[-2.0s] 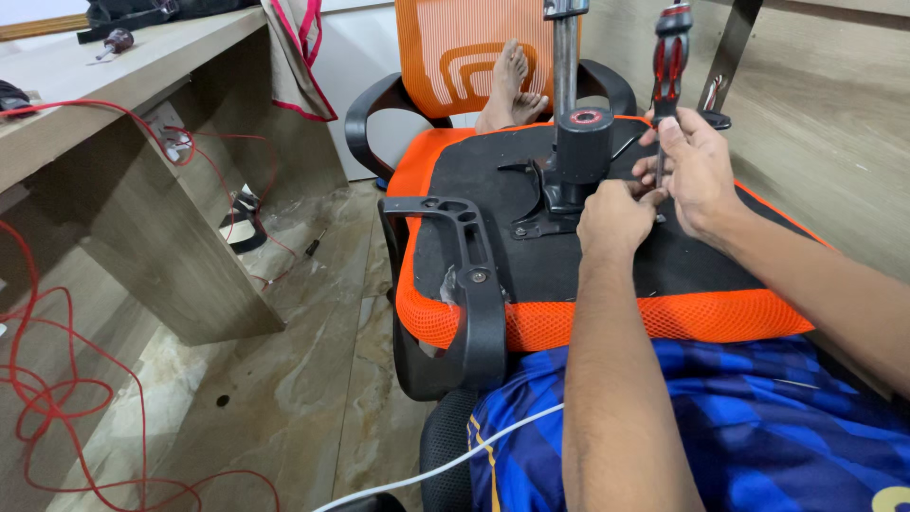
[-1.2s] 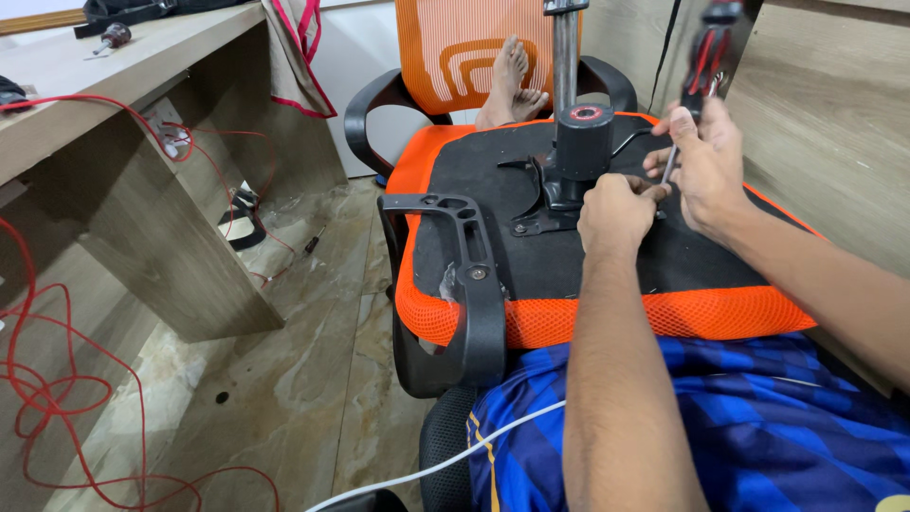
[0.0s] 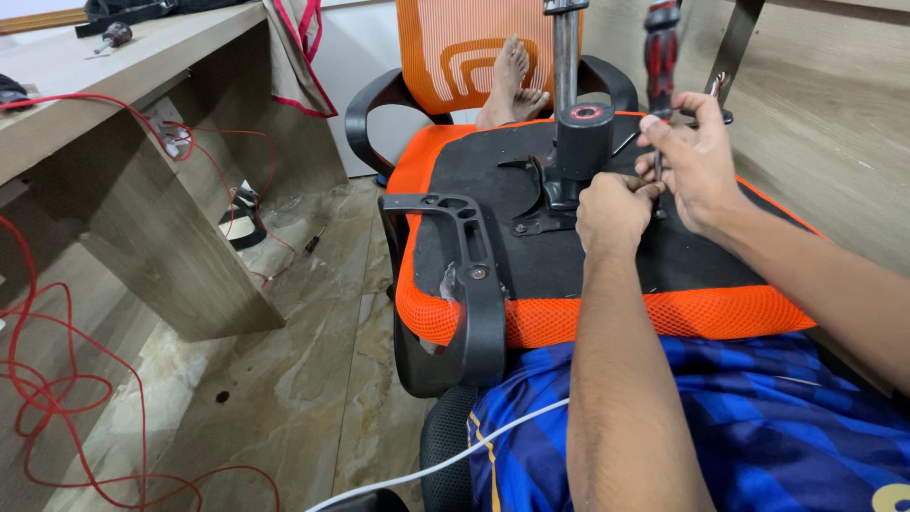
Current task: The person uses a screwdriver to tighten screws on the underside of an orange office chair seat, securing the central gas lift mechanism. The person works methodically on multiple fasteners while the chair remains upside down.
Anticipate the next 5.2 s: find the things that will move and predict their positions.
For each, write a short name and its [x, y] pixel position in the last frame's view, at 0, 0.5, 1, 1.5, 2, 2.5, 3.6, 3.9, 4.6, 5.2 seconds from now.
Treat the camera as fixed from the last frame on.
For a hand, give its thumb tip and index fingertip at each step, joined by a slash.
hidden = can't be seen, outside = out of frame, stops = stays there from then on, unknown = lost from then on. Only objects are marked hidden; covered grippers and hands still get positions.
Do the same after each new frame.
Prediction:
red and black screwdriver: [660, 85] [677, 82] [672, 81] [680, 82] [665, 84] [677, 83] [683, 82] [691, 82] [665, 86] [687, 83]
right hand: [656, 121]/[670, 103] [665, 122]/[681, 108] [664, 119]/[677, 102] [673, 112]/[672, 103] [677, 111]/[661, 109] [672, 110]/[657, 104] [668, 123]/[675, 106] [680, 117]/[692, 94] [655, 124]/[666, 105] [674, 114]/[680, 100]

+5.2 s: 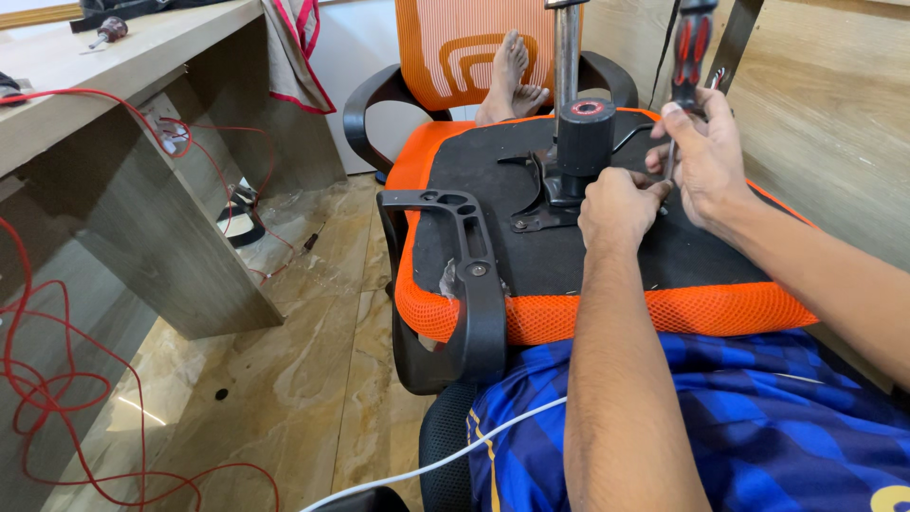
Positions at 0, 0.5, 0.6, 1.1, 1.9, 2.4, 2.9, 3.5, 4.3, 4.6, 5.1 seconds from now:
red and black screwdriver: [685, 77] [676, 77] [669, 77] [668, 76] [644, 86] [652, 91] [641, 89] [640, 82] [646, 83] [642, 85] [649, 84]
small dark bolt: hidden hidden hidden hidden [662, 183] [673, 171] [665, 193] [661, 197] [661, 178] [665, 168] [682, 157]
left hand: [670, 189]/[654, 186] [667, 186]/[655, 186] [665, 183]/[654, 181] [663, 169]/[652, 165] [651, 167]/[645, 184] [652, 171]/[644, 183] [651, 169]/[643, 183] [638, 155]/[629, 160] [642, 156]/[636, 170] [639, 157]/[634, 163] [642, 161]/[637, 173]
right hand: [672, 109]/[678, 95] [682, 103]/[663, 97] [676, 104]/[662, 96] [671, 106]/[659, 95] [672, 182]/[660, 181] [692, 165]/[678, 168] [676, 192]/[663, 187] [666, 194]/[662, 186] [672, 183]/[663, 171] [680, 166]/[670, 162] [697, 147]/[684, 150]

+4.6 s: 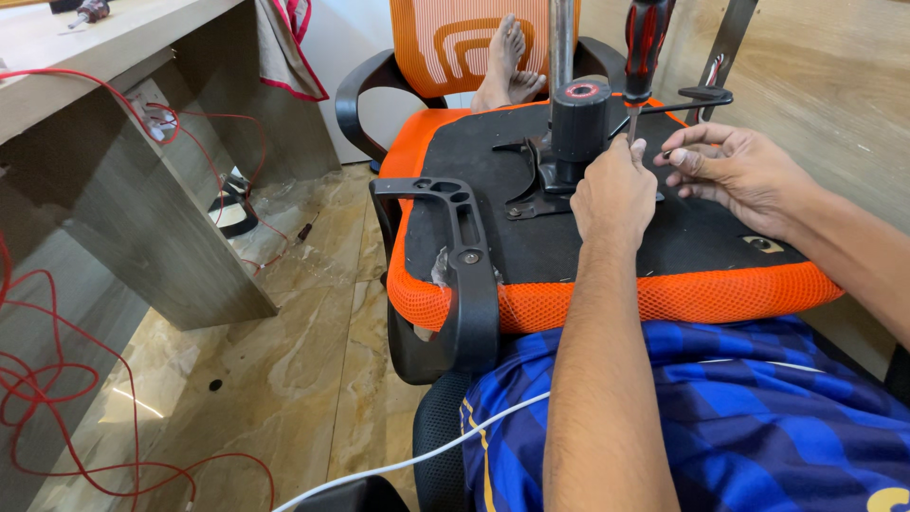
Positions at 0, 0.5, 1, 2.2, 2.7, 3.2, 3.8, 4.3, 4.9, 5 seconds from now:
red and black screwdriver: [641, 68] [649, 67] [650, 69] [658, 69] [651, 64] [652, 67] [643, 63] [694, 74] [534, 104] [478, 110]
small dark bolt: [664, 155] [681, 144] [681, 151] [671, 165] hidden hidden hidden hidden hidden hidden
left hand: [638, 143]/[632, 150] [641, 147]/[636, 160] [644, 147]/[638, 158] [646, 148]/[641, 159] [640, 135]/[628, 143] [639, 138]/[631, 147] [640, 138]/[632, 149] [643, 126]/[625, 127] [505, 109]/[506, 132] [440, 116]/[448, 136]
right hand: [680, 153]/[670, 149] [697, 133]/[684, 136] [693, 139]/[681, 136] [677, 158]/[669, 167] [652, 217]/[634, 205] [655, 213]/[639, 197] [658, 215]/[644, 203] [638, 216]/[630, 191] [681, 177]/[678, 181] [679, 186]/[700, 174]

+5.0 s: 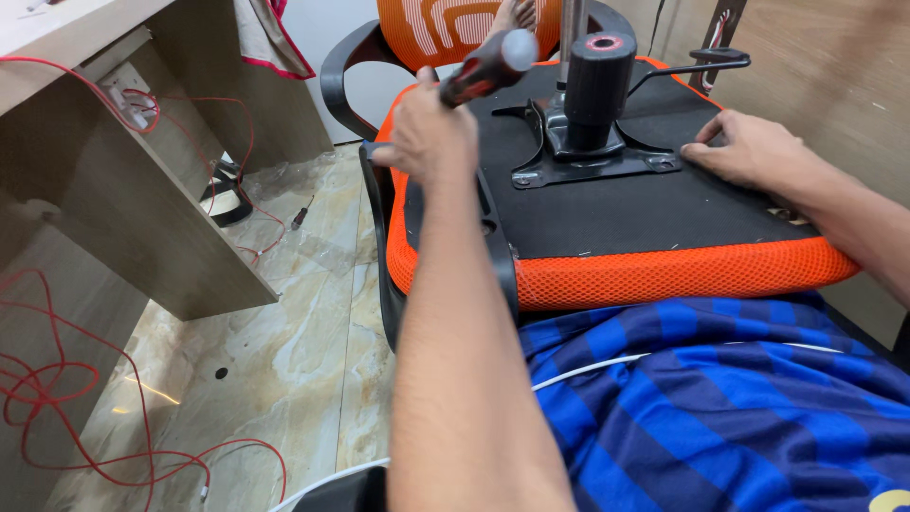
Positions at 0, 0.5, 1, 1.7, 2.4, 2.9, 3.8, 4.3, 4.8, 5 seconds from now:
red and black screwdriver: [476, 75] [370, 144] [376, 143] [464, 156] [600, 119] [644, 139] [634, 155] [771, 42] [810, 38] [823, 46]
orange and black office chair seat: [591, 182] [600, 183] [612, 181] [593, 183] stops
small dark bolt: hidden hidden hidden hidden hidden hidden hidden hidden [607, 149] [632, 147]
left hand: [435, 82]/[444, 105] [393, 188]/[397, 214] [393, 202]/[389, 219] [407, 153]/[389, 140] [642, 92]/[627, 133] [616, 89]/[618, 153] [600, 135]/[594, 168] [615, 167]/[601, 155] [605, 166]/[609, 127] [645, 148]/[641, 137]
right hand: [685, 154]/[707, 141] [741, 148]/[734, 180] [747, 147]/[736, 178] [663, 157]/[632, 147] [658, 146]/[652, 144] [632, 183]/[625, 163] [628, 202]/[610, 147] [722, 84]/[697, 93] [803, 45]/[776, 76] [813, 53]/[789, 77]

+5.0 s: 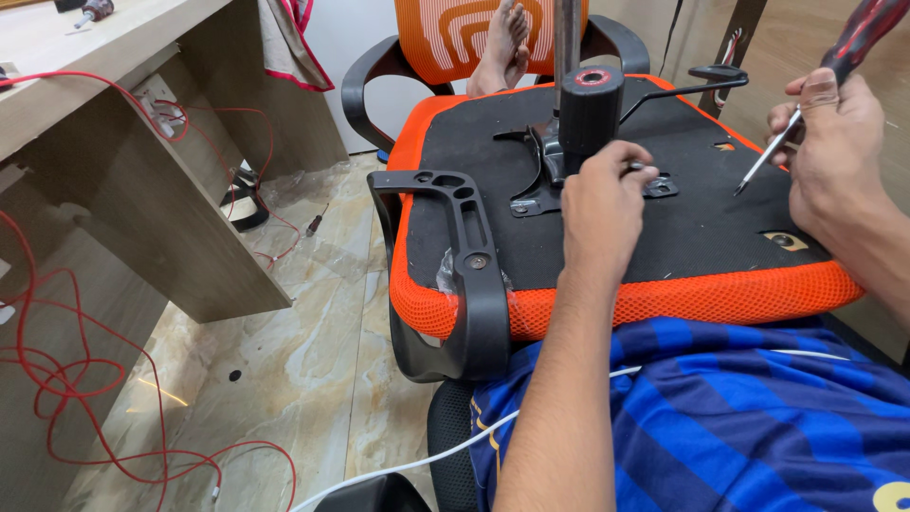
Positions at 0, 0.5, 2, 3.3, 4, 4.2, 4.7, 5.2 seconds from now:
red and black screwdriver: [833, 68] [817, 65] [737, 40] [694, 34] [708, 38] stops
small dark bolt: [637, 168] [671, 162] [675, 174] hidden hidden hidden hidden hidden
left hand: [650, 170]/[646, 158] [670, 167]/[674, 153] [672, 182]/[670, 165] [682, 154]/[678, 156] [680, 164]/[686, 151] [692, 152]/[687, 150] [684, 165]/[685, 147] [678, 171]/[685, 149]
right hand: [823, 75]/[799, 97] [787, 78]/[780, 92] [713, 62]/[714, 59] [681, 69]/[670, 39] [709, 59]/[686, 49] [699, 70]/[699, 47] [701, 65]/[688, 47] [697, 60]/[680, 46]

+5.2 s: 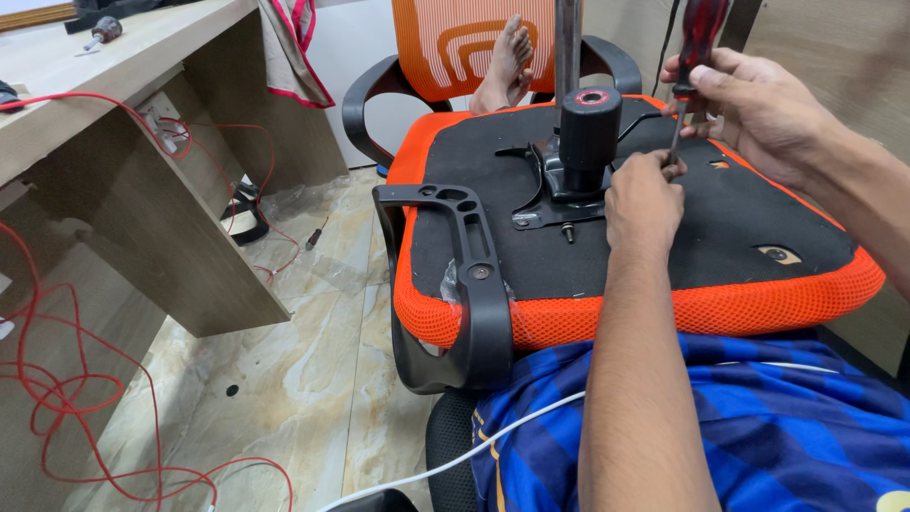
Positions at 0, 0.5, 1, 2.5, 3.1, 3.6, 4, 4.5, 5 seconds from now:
red and black screwdriver: [692, 60] [690, 65] [698, 64] [714, 76] [664, 82] [690, 81] [691, 74] [682, 72] [699, 67]
left hand: [672, 187]/[679, 166] [676, 177]/[680, 167] [679, 177]/[675, 160] [687, 181]/[682, 169] [678, 182]/[675, 176] [683, 177]/[676, 155] [690, 177]/[681, 171] [681, 188]/[680, 165] [679, 186]/[679, 164]
right hand: [688, 83]/[671, 69] [671, 99]/[669, 76] [672, 96]/[683, 69] [677, 93]/[681, 77] [649, 115]/[645, 94] [660, 108]/[674, 80] [678, 99]/[675, 81] [682, 95]/[664, 83] [690, 87]/[675, 83]

